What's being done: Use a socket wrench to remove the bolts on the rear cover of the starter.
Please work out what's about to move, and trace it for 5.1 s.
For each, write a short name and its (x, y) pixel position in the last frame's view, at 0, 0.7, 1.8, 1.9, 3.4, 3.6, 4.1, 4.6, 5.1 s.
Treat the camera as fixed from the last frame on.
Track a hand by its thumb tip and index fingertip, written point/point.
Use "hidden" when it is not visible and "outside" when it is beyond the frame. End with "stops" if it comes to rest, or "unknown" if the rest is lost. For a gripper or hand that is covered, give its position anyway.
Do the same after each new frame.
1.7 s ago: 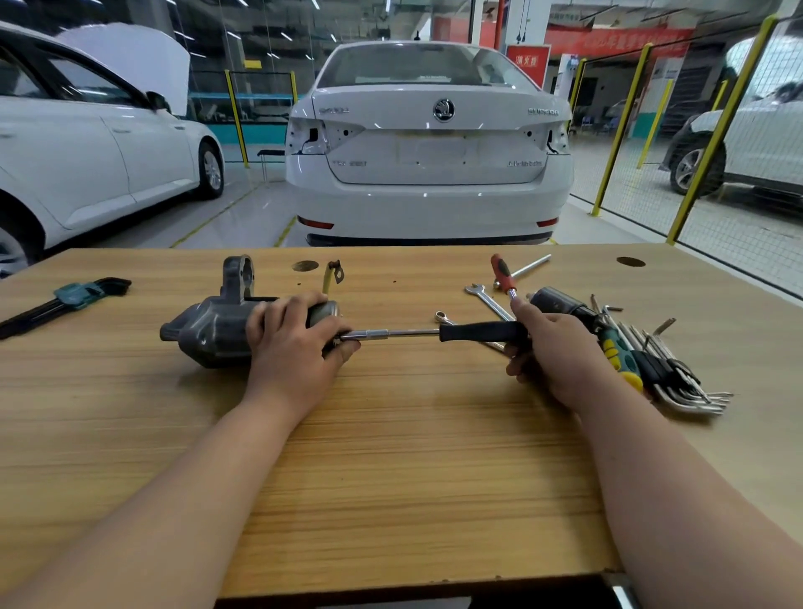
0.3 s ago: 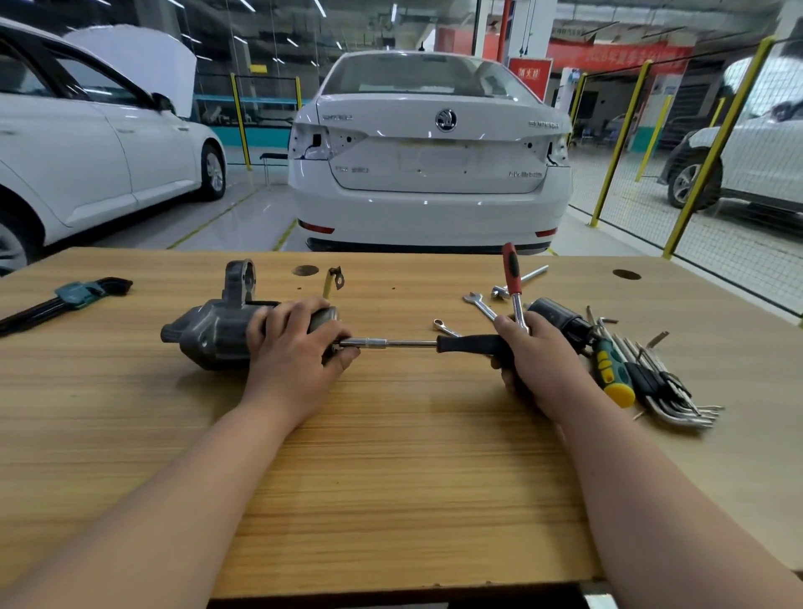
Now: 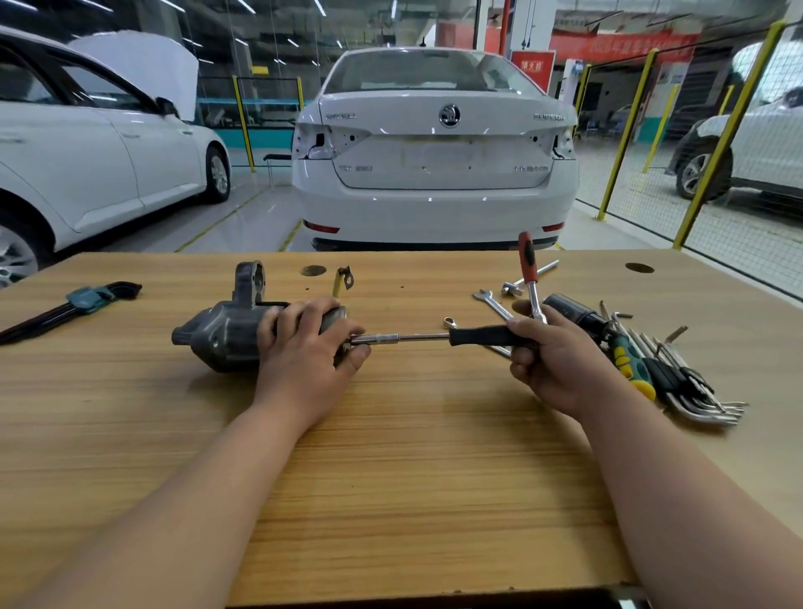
left hand: (365, 342)/(361, 328) (366, 345)/(351, 300) (362, 346)/(359, 337) (362, 348)/(359, 337) (367, 339)/(361, 335) stops
right hand: (505, 323)/(506, 311) (508, 306)/(501, 315) (520, 299)/(509, 323) (527, 297)/(511, 324) (503, 323)/(499, 306) (510, 315)/(502, 320) (505, 329)/(506, 306) (519, 306)/(505, 325) (518, 324)/(501, 305)

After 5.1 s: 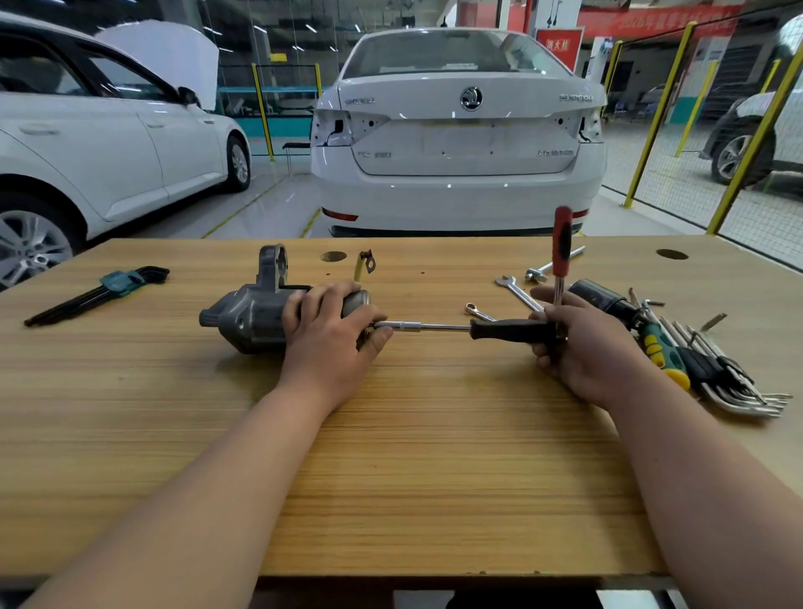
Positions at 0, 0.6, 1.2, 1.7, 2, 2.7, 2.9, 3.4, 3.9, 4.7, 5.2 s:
right hand: (543, 310)/(525, 291) (560, 331)/(540, 309) (550, 297)/(537, 320) (544, 312)/(539, 297) (540, 320)/(528, 302) (531, 296)/(527, 315) (528, 303)/(524, 312) (530, 314)/(524, 312) (533, 294)/(524, 313) (538, 290)/(528, 312) (529, 303)/(523, 310)

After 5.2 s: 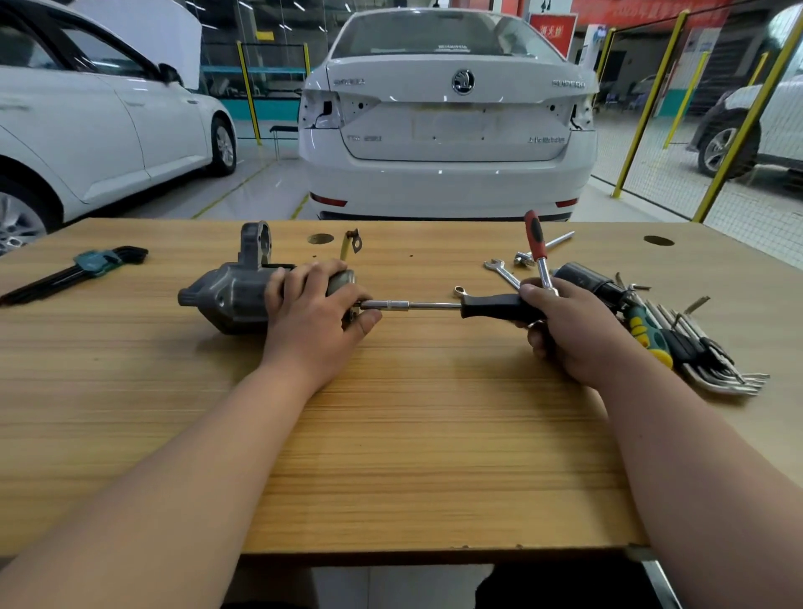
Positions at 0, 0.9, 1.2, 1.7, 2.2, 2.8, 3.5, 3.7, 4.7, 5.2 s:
right hand: (517, 284)/(512, 291) (527, 265)/(518, 287) (531, 270)/(516, 307) (518, 299)/(515, 281) (525, 271)/(516, 286) (514, 283)/(511, 285) (545, 262)/(519, 294) (545, 290)/(527, 301) (538, 282)/(531, 294) (538, 292)/(527, 278)

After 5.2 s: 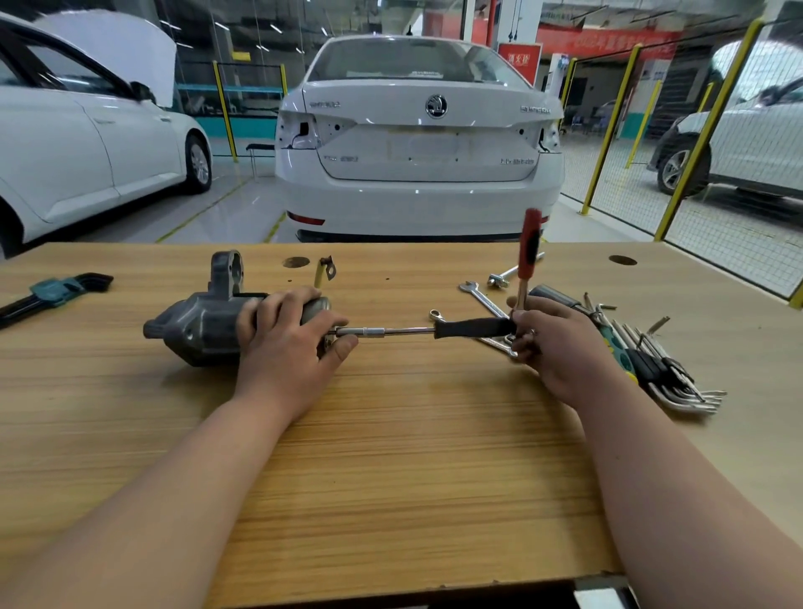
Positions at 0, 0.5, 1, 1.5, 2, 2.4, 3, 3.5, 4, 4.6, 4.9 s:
left hand: (353, 330)/(345, 318) (347, 334)/(342, 326) (352, 339)/(339, 296) (356, 333)/(347, 322) (358, 340)/(347, 318) (352, 330)/(346, 324) (350, 336)/(343, 326) (357, 341)/(343, 314) (355, 331)/(346, 315) (352, 337)/(343, 325) (354, 339)/(345, 323)
right hand: (510, 316)/(499, 303) (513, 306)/(505, 310) (509, 317)/(500, 311) (510, 331)/(497, 305) (503, 318)/(494, 317) (503, 341)/(484, 314) (510, 295)/(502, 316) (505, 303)/(499, 315) (502, 328)/(499, 310) (495, 305)/(492, 318) (494, 321)/(497, 307)

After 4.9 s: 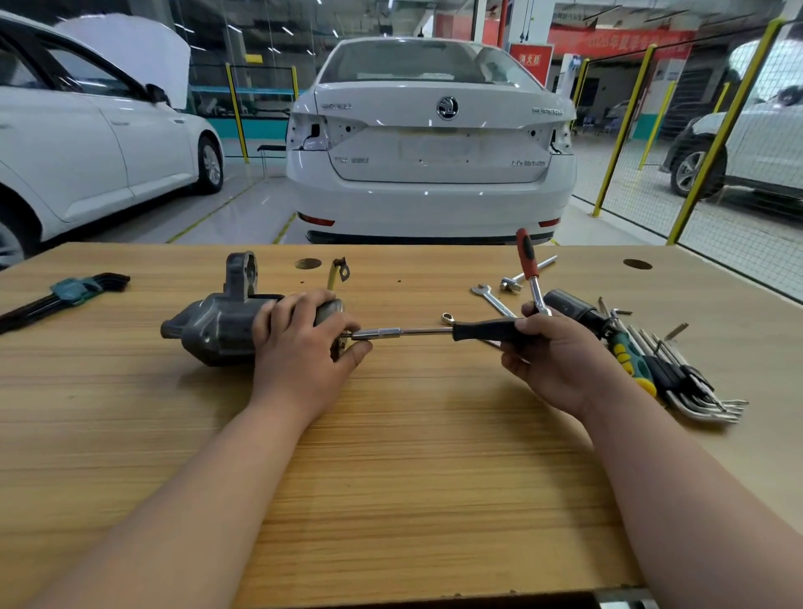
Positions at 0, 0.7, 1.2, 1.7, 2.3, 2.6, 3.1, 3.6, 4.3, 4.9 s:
right hand: (509, 326)/(512, 312) (505, 321)/(503, 317) (519, 295)/(509, 327) (510, 333)/(505, 305) (509, 315)/(509, 306) (504, 331)/(507, 300) (516, 331)/(503, 314) (523, 333)/(512, 301) (515, 310)/(502, 327) (507, 315)/(502, 312)

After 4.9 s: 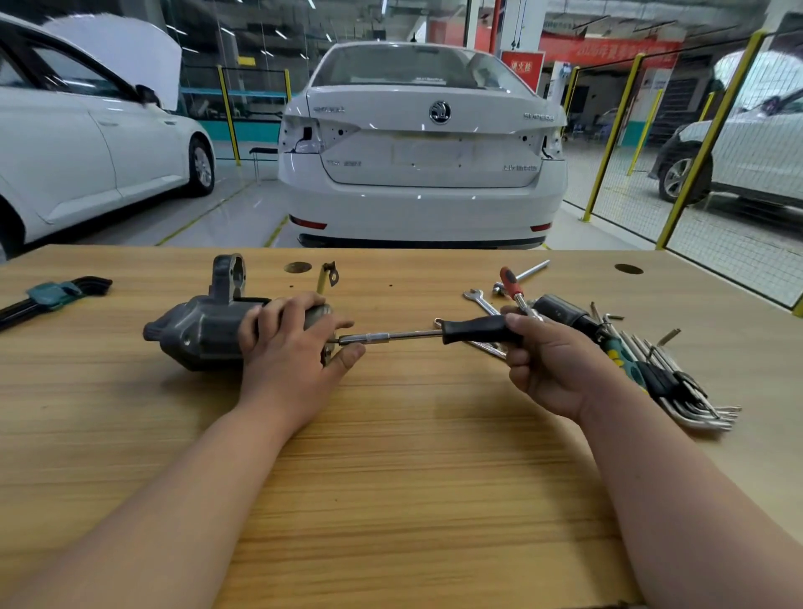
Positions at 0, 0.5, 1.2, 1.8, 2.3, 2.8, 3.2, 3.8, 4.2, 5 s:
red-handled ratchet socket wrench with black-grip extension: (482, 329) (483, 338) (484, 342) (483, 340) (482, 346) (484, 339) stops
left hand: (362, 340)/(351, 317) (363, 342)/(348, 311) (363, 341)/(350, 334) (363, 347)/(338, 295) (348, 350)/(329, 293) (355, 345)/(333, 283) (364, 357)/(336, 295) (357, 367)/(344, 313) (366, 351)/(359, 315) (356, 348)/(356, 309)
right hand: (500, 320)/(494, 316) (502, 307)/(496, 310) (507, 308)/(495, 308) (499, 334)/(494, 306) (499, 318)/(494, 316) (499, 324)/(493, 315) (512, 302)/(500, 331) (500, 314)/(497, 311) (501, 333)/(495, 321) (506, 324)/(499, 321)

